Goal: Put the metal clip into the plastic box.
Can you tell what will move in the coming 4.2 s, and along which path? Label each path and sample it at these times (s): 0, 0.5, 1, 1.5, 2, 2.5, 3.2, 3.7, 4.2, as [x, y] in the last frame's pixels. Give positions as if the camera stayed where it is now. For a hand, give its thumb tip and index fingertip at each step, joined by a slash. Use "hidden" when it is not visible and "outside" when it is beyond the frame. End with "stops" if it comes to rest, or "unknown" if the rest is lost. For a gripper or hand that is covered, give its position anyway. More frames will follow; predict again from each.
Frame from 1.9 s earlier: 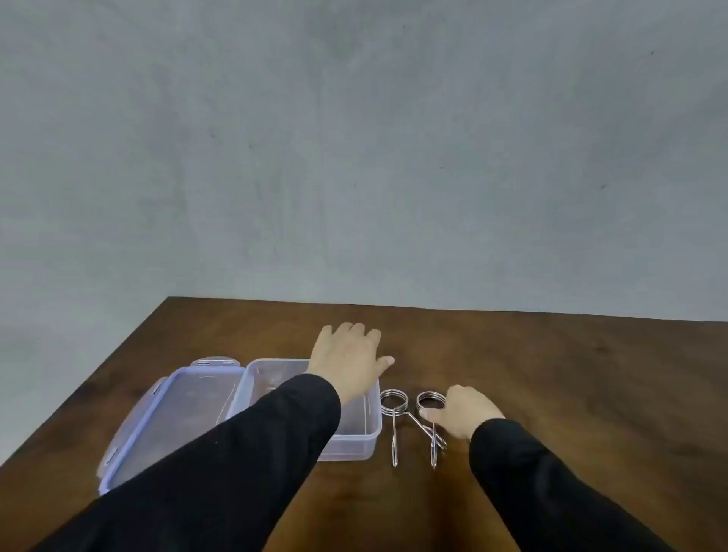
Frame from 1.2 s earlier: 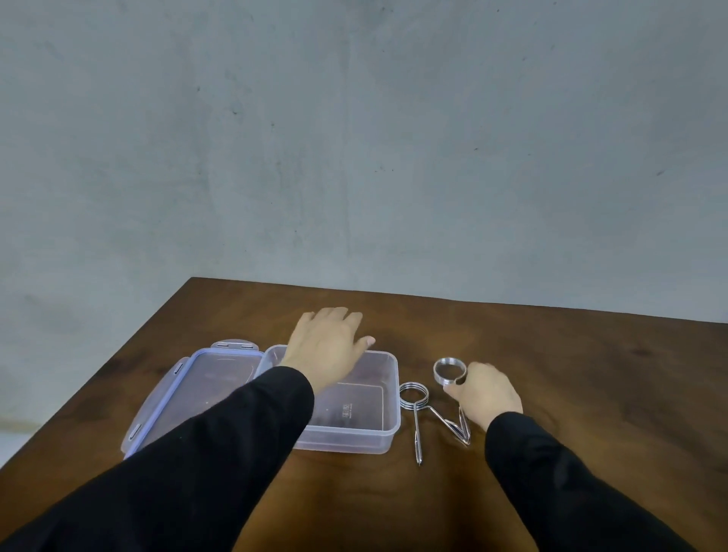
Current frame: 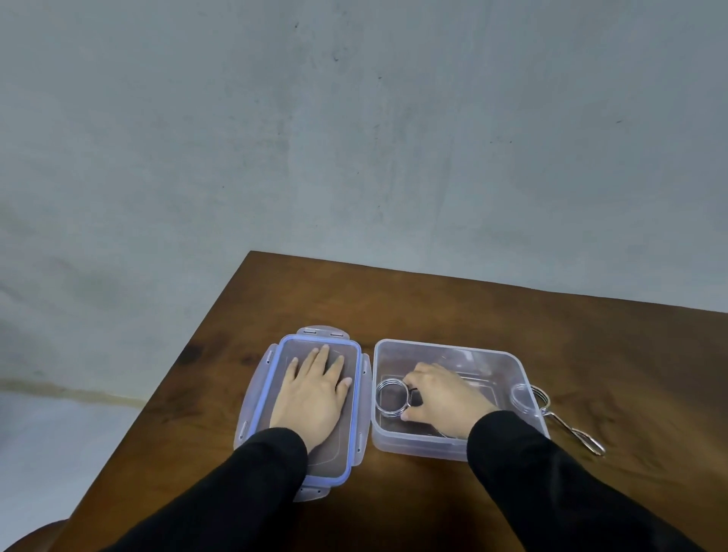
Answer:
metal spring clip: [547, 415] [547, 415] [547, 415] [547, 415] [547, 415] [548, 417] [471, 346] [414, 395] [414, 398]
right hand: [399, 411]/[405, 392] [402, 417]/[400, 395] [406, 415]/[403, 393] [466, 348]/[462, 340] [533, 425]/[554, 423] [539, 426]/[551, 409] [470, 365]/[462, 336] [415, 405]/[406, 377] [413, 410]/[403, 381]

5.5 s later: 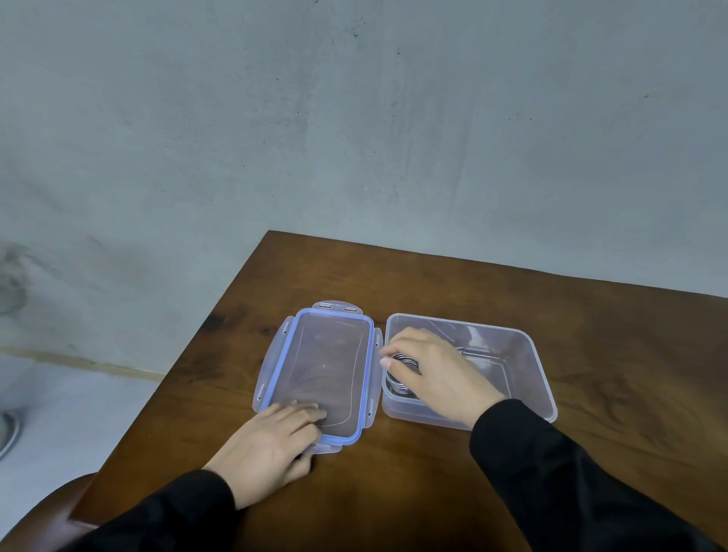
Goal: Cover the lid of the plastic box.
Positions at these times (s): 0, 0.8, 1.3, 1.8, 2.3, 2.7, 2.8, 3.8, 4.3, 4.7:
clear plastic lid with blue rim: [322, 373] [451, 245] [471, 352] [464, 362] [465, 366] stops
left hand: [314, 450]/[315, 448] [346, 207]/[352, 216] [391, 314]/[382, 338] [385, 327]/[379, 353] [388, 329]/[380, 354] [402, 344]/[382, 320] [400, 343]/[384, 322] [451, 421]/[445, 367] [443, 413]/[440, 365] [445, 414]/[439, 367]
right hand: [385, 357]/[378, 351] [545, 272]/[518, 274] [558, 349]/[543, 355] [549, 354]/[535, 358] [553, 360]/[548, 353] [533, 371]/[535, 355] [533, 370]/[523, 359] [490, 341]/[483, 322] [477, 331]/[470, 316] [489, 336]/[471, 312]

